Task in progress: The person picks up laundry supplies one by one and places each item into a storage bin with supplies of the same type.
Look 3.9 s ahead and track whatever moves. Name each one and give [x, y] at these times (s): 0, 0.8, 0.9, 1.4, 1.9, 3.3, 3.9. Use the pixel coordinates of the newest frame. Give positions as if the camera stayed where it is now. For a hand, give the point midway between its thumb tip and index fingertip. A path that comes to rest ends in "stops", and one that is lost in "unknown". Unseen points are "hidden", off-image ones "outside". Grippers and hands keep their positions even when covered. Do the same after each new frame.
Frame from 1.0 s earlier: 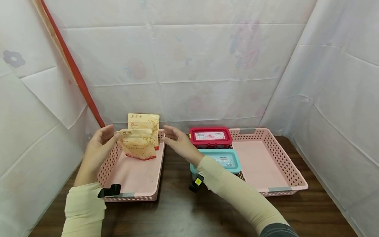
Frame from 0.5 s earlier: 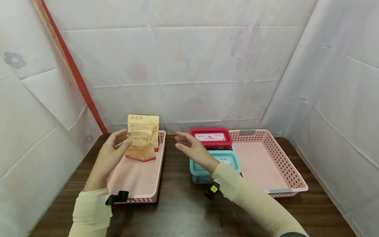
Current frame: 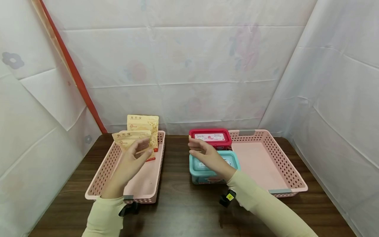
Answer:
left hand: [145, 145] [166, 153] [167, 153] [179, 154] [184, 156] [187, 158] [187, 158]
right hand: [184, 146] [208, 151] [210, 152] [221, 154] [231, 154] [230, 157] [229, 157]

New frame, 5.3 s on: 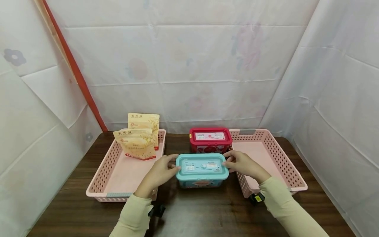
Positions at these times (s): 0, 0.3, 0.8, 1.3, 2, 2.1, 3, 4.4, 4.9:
teal laundry pod box: [202, 169] [202, 169] [202, 170] [202, 169] [202, 170] [202, 170] [202, 168] [207, 152] [214, 150]
left hand: [175, 162] [174, 162] [174, 162] [175, 164] [174, 165] [174, 165] [174, 162] [174, 143] [182, 141]
right hand: [218, 160] [218, 161] [218, 160] [218, 161] [218, 162] [218, 162] [219, 160] [229, 144] [236, 143]

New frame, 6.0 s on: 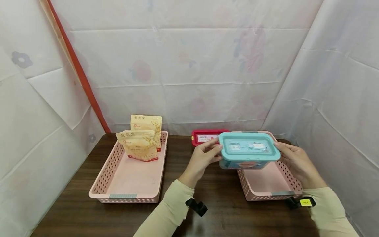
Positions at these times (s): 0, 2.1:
teal laundry pod box: [248, 149] [267, 145]
left hand: [216, 143] [240, 136]
right hand: [269, 145] [286, 143]

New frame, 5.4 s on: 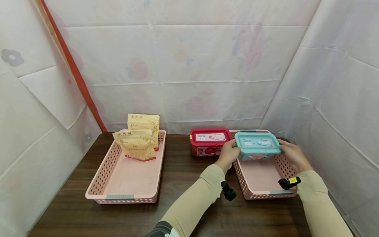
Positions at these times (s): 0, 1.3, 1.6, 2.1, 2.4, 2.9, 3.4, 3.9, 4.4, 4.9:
left hand: [234, 143] [236, 142] [234, 141] [231, 139] [223, 136] [208, 130] [197, 130] [190, 129] [187, 129] [187, 133]

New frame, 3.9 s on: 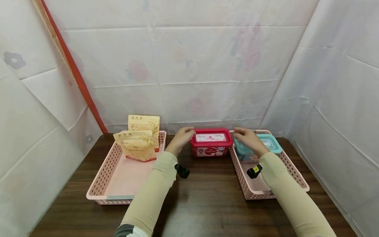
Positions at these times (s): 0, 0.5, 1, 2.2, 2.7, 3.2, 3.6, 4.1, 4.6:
red laundry pod box: [211, 142] [211, 142] [211, 142] [211, 142] [209, 144] [206, 150] [204, 155] [202, 163] [201, 169]
left hand: [190, 129] [187, 130] [187, 133] [186, 134] [186, 137] [182, 146] [178, 150] [176, 157] [175, 163]
right hand: [229, 131] [225, 131] [223, 135] [223, 135] [222, 136] [220, 143] [218, 148] [218, 156] [219, 163]

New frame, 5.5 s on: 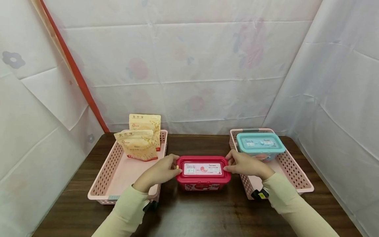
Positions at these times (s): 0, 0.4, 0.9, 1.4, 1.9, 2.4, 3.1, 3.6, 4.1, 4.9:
red laundry pod box: [203, 172] [203, 172] [203, 172] [203, 172] [203, 172] [203, 170] [205, 158] [206, 152] [210, 151] [232, 153]
left hand: [175, 165] [175, 165] [175, 167] [175, 167] [175, 168] [174, 163] [173, 150] [171, 143] [176, 143] [198, 144]
right hand: [220, 165] [219, 165] [220, 166] [220, 166] [221, 166] [221, 164] [228, 151] [229, 145] [234, 145] [255, 146]

